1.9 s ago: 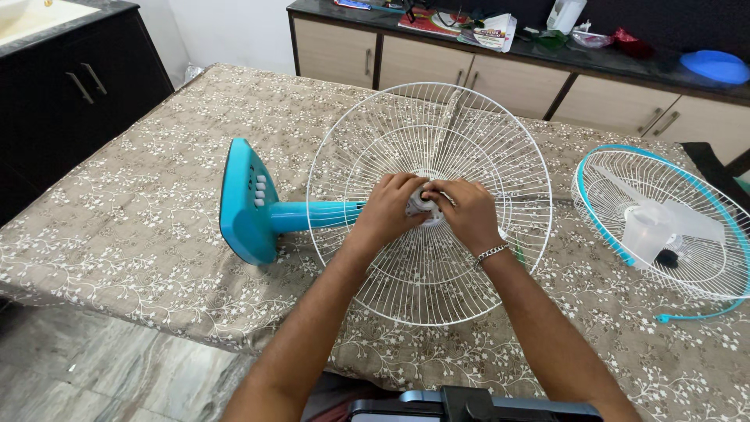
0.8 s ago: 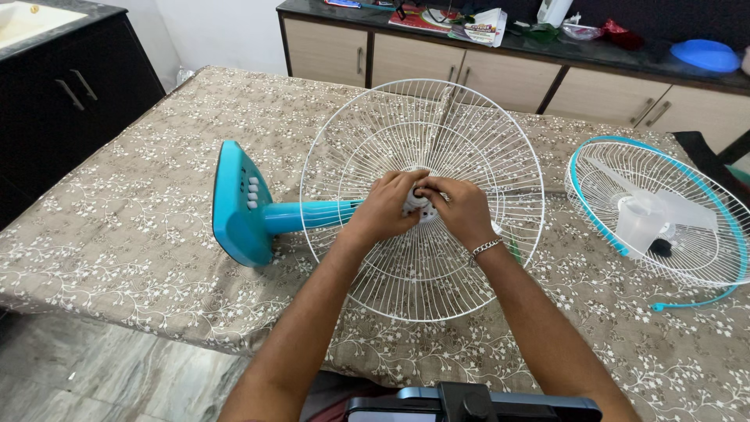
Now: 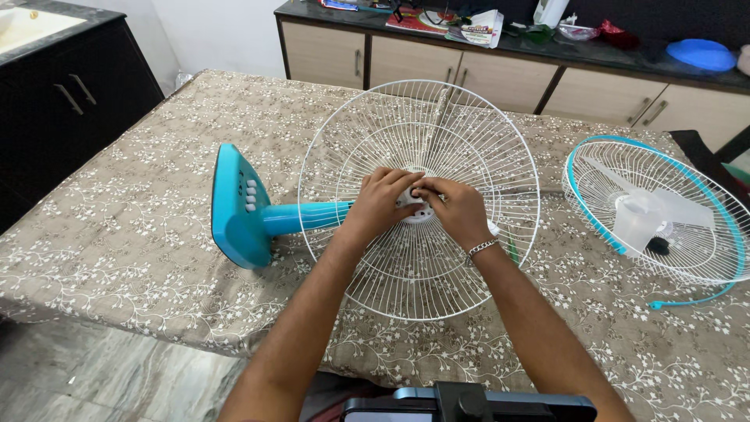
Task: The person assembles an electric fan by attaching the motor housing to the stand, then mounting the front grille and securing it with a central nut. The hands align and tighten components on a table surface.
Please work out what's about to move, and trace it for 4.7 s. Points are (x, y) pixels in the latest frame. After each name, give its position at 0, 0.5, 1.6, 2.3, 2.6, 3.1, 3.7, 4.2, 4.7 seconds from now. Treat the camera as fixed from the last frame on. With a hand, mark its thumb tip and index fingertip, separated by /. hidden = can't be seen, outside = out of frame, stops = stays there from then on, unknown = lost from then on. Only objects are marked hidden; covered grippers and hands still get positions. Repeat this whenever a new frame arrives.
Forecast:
left hand: (422, 213)/(421, 173) (425, 216)/(411, 182) (427, 213)/(419, 181) (424, 221)/(414, 169) (419, 215)/(404, 182) (421, 213)/(408, 174) (418, 218)/(421, 179) stops

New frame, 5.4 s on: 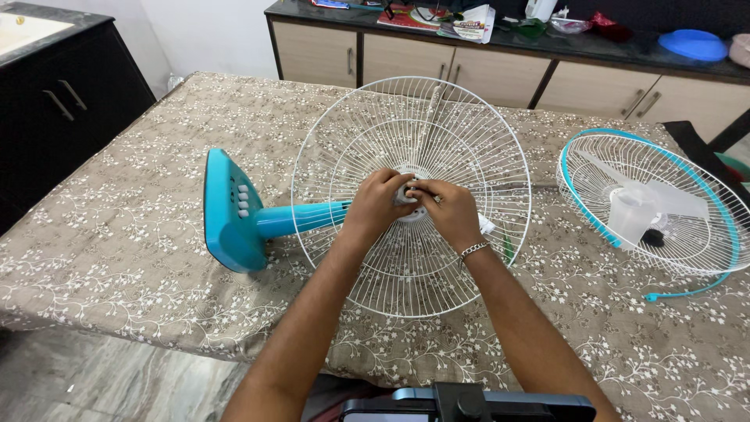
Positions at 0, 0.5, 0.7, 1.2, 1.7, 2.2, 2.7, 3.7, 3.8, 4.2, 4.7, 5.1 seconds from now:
left hand: (418, 206)/(411, 175) (420, 206)/(404, 181) (422, 210)/(397, 185) (419, 213)/(415, 178) (417, 209)/(413, 177) (419, 207)/(412, 177) (421, 206)/(416, 179) (417, 211)/(419, 169) (421, 210)/(419, 176) (418, 218)/(399, 187) (417, 213)/(419, 174) (414, 219)/(396, 197)

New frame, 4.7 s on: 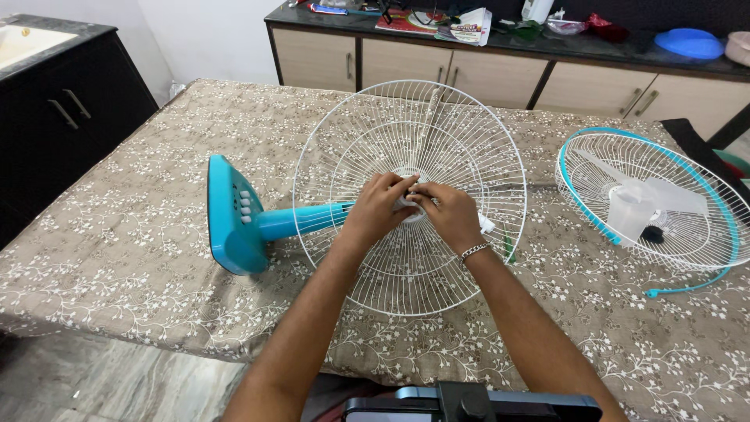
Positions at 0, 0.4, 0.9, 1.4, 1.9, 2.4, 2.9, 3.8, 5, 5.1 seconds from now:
left hand: (415, 215)/(417, 176) (413, 220)/(395, 199) (412, 215)/(409, 179) (414, 215)/(396, 182) (415, 213)/(411, 180) (410, 221)/(417, 173) (419, 212)/(403, 184) (417, 216)/(406, 180) (417, 213)/(395, 187) (416, 217)/(396, 181)

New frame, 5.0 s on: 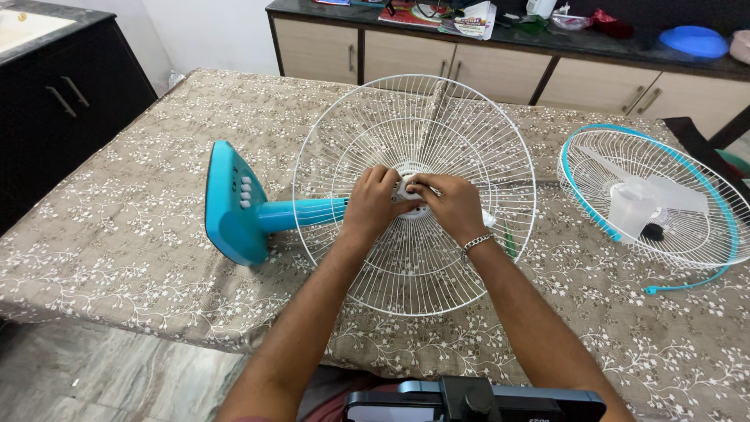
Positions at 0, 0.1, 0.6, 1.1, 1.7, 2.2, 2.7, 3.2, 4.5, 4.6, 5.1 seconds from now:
left hand: (419, 207)/(397, 181) (418, 211)/(399, 175) (420, 208)/(409, 175) (422, 207)/(406, 177) (421, 206)/(405, 176) (422, 207)/(402, 179) (418, 214)/(421, 176) (413, 210)/(416, 179) (417, 208)/(405, 181) (417, 210)/(397, 186) (418, 211)/(416, 176)

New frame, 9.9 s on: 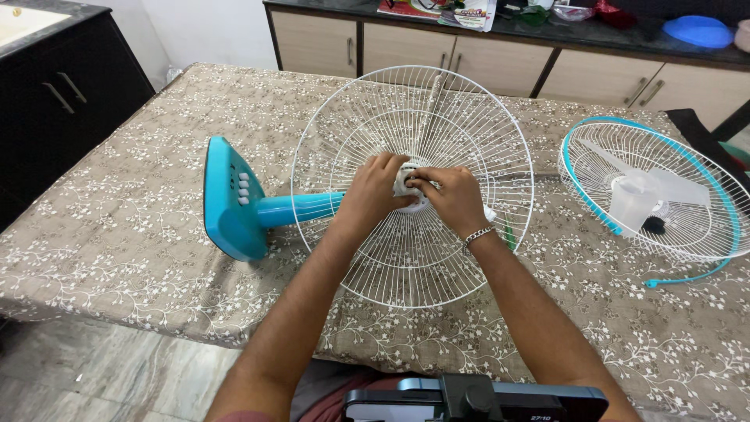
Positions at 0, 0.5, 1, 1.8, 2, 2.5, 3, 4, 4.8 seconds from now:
left hand: (415, 207)/(406, 161) (415, 207)/(397, 176) (414, 202)/(406, 167) (405, 200)/(414, 171) (403, 202)/(416, 170) (414, 198)/(409, 167) stops

